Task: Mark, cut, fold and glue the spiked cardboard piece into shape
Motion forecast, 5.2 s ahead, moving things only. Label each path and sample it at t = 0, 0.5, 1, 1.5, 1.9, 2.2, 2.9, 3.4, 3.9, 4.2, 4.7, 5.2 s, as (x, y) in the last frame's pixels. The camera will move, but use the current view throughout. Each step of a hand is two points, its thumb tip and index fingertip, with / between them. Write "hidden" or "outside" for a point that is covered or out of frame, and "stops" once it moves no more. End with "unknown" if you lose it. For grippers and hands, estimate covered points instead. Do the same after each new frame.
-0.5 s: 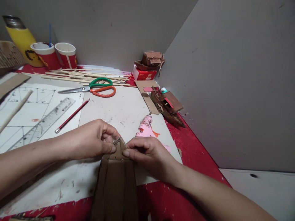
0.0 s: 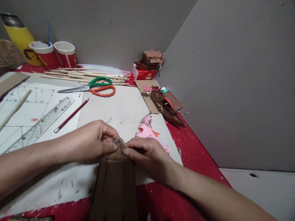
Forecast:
brown cardboard piece with pointed end: (115, 181) (115, 181) (116, 181) (116, 182) (118, 183) stops
left hand: (120, 148)/(119, 155) (123, 144)/(119, 155) (123, 144)/(117, 155) (122, 143)/(117, 156) (122, 144)/(118, 157) (123, 144)/(120, 157) (126, 146)/(126, 155) (123, 149)/(115, 156) (126, 150)/(118, 157) (122, 151)/(115, 159) (119, 152)/(115, 156) (115, 154)/(114, 155)
right hand: (124, 150)/(135, 161) (123, 150)/(138, 161) (124, 151)/(128, 159) (123, 153)/(125, 157) (124, 156)/(125, 153) (128, 155)/(126, 146) (129, 157)/(128, 134) (128, 156)/(128, 135) (127, 154)/(127, 135) (127, 152)/(126, 134) (125, 154)/(124, 135) (151, 141)/(151, 130)

